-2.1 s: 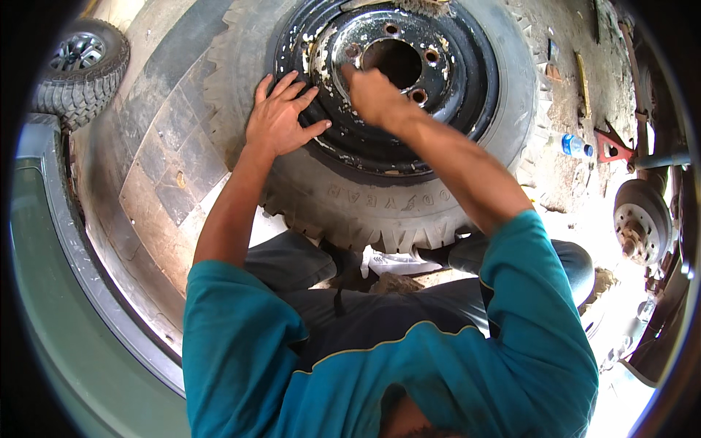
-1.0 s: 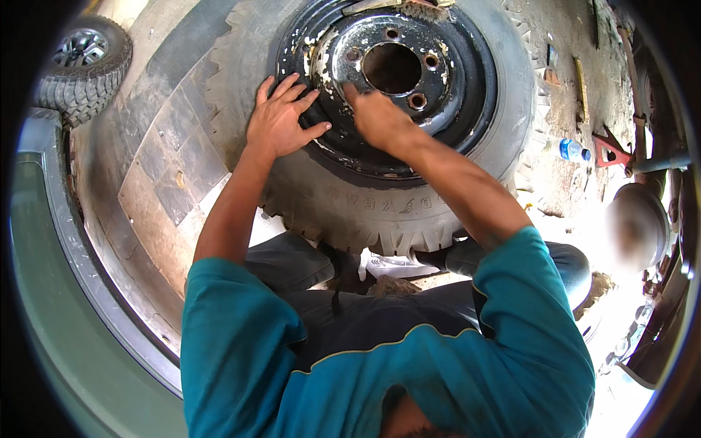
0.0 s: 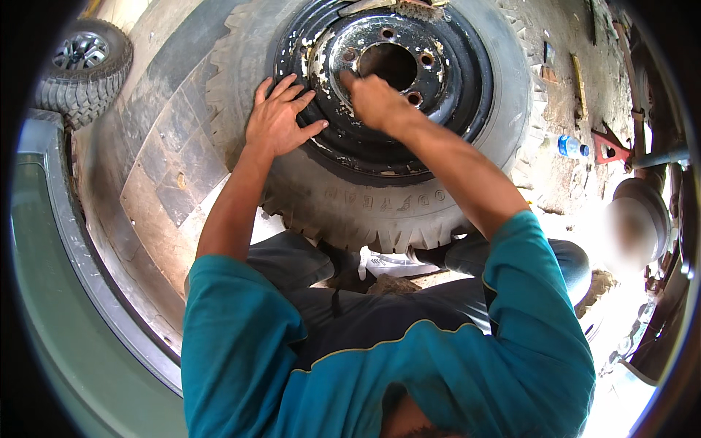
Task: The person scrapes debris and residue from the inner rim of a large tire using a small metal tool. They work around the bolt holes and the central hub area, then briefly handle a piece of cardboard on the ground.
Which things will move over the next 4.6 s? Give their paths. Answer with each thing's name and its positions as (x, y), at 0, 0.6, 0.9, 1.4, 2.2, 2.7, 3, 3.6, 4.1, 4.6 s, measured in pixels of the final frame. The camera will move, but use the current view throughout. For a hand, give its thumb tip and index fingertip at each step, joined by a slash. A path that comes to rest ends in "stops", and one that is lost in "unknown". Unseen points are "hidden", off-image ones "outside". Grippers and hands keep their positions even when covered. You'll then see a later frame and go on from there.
small gray scraping tool: (342, 76) (372, 114) (367, 108) (389, 116) (387, 123) (382, 124) (372, 119) (378, 121) (379, 125) (377, 114)
left hand: (324, 122)/(309, 92) (322, 121)/(305, 94) (323, 122)/(304, 95) (320, 120)/(302, 96) (318, 113)/(302, 99) (312, 104)/(299, 88) stops
right hand: (359, 95)/(350, 88) (395, 128)/(373, 114) (401, 123)/(374, 111) (420, 126)/(390, 116) (418, 143)/(398, 126) (414, 143)/(392, 125) (401, 137)/(380, 120) (405, 146)/(384, 122) (399, 148)/(380, 124) (403, 141)/(386, 116)

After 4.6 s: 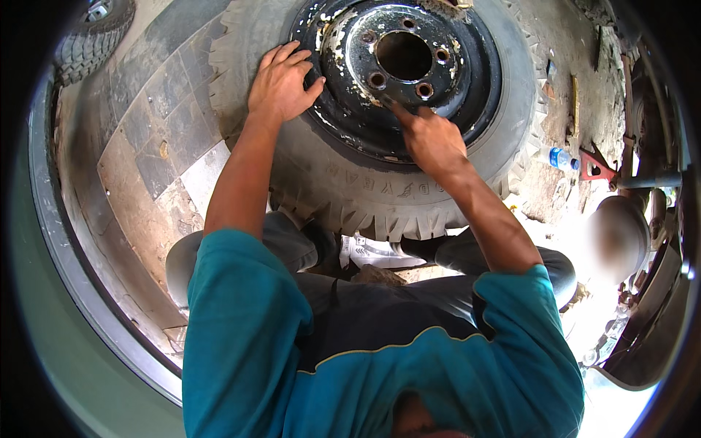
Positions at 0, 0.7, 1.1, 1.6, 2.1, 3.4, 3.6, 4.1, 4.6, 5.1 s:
small gray scraping tool: (386, 100) (381, 98) (381, 108) (374, 103) (374, 97) (367, 107) (386, 109) (382, 102) (375, 96) (375, 99)
right hand: (409, 130)/(394, 103) (399, 130)/(386, 101) (398, 135)/(384, 107) (393, 135)/(380, 106) (392, 126)/(378, 100) (389, 135)/(376, 111) (400, 133)/(389, 111) (402, 127)/(386, 103) (398, 126)/(382, 101) (395, 129)/(382, 102)

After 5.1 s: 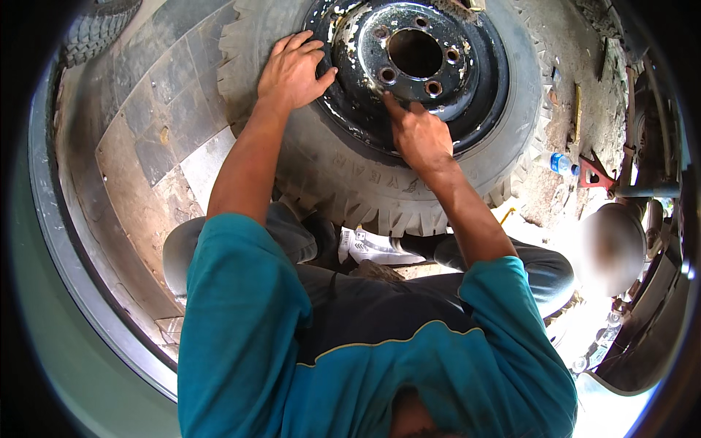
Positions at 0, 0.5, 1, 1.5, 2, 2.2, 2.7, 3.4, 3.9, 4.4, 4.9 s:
small gray scraping tool: (382, 93) (384, 93) (378, 85) (372, 81) (373, 81) (376, 89) (374, 86) (365, 70) (374, 76) stops
right hand: (401, 124)/(389, 97) (400, 124)/(389, 96) (390, 115)/(380, 89) (390, 111)/(379, 89) (386, 105)/(375, 84) (387, 109)/(378, 89) (383, 103)/(372, 82) (377, 94)/(367, 79) (383, 96)/(374, 80) stops

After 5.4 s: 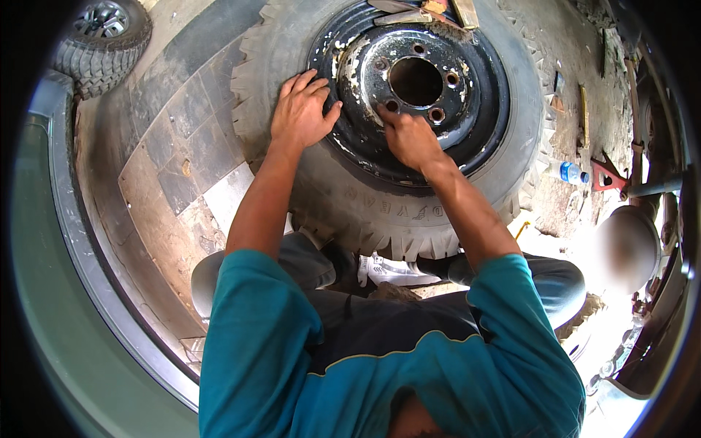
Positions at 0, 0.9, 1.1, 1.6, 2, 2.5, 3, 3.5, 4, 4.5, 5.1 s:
small gray scraping tool: (377, 107) (368, 109) (370, 102) (367, 104) (365, 73) (372, 64) (367, 57) (370, 51) (365, 54) (373, 57) (378, 56)
left hand: (337, 102)/(325, 89) (336, 101)/(324, 89) (335, 101)/(324, 88) (332, 100)/(326, 90) (331, 99)/(325, 89) (331, 99)/(325, 90) (324, 93)/(320, 85) stops
right hand: (389, 125)/(379, 110) (377, 123)/(370, 109) (377, 123)/(369, 106) (372, 122)/(366, 104) (367, 84)/(369, 68) (373, 73)/(381, 71) (365, 68)/(374, 65) (367, 63)/(374, 58) (379, 63)/(379, 62) (371, 61)/(382, 56) (372, 75)/(383, 70)

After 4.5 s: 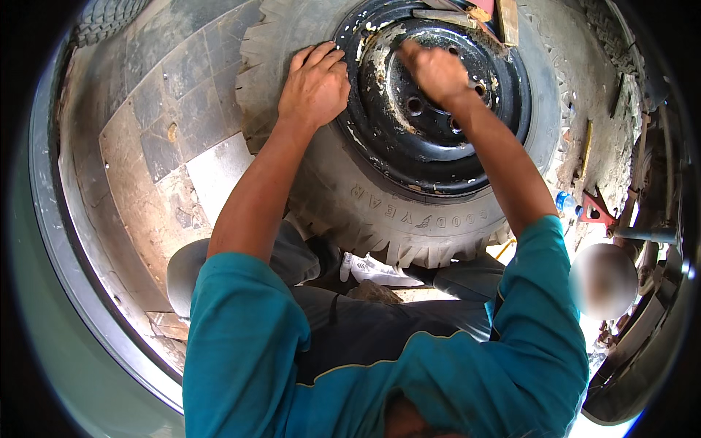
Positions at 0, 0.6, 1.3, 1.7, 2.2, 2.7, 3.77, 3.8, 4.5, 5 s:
small gray scraping tool: (402, 48) (408, 48) (414, 39) (406, 42) (420, 35) (417, 41) (408, 51) (413, 48) (409, 55) (414, 69)
right hand: (400, 51)/(411, 49) (397, 66)/(409, 63) (423, 42)/(428, 41) (411, 49)/(418, 50) (426, 44)/(429, 48) (413, 48)/(423, 51) (409, 59)/(417, 57) (414, 55)/(422, 53) (406, 66)/(408, 62) (420, 74)/(416, 62)

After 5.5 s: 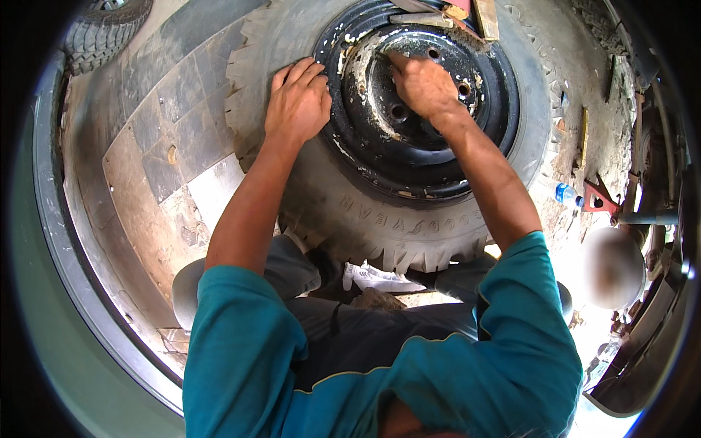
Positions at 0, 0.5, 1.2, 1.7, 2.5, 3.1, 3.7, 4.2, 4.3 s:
small gray scraping tool: (389, 56) (382, 78) (413, 134) (396, 125) (404, 134) (393, 126) (386, 118) (387, 124) (381, 111)
right hand: (393, 74)/(384, 59) (400, 101)/(383, 82) (429, 146)/(414, 135) (428, 145)/(403, 131) (428, 144)/(401, 127) (420, 143)/(394, 122) (409, 137)/(389, 115) (409, 141)/(388, 118) (404, 134)/(381, 111)

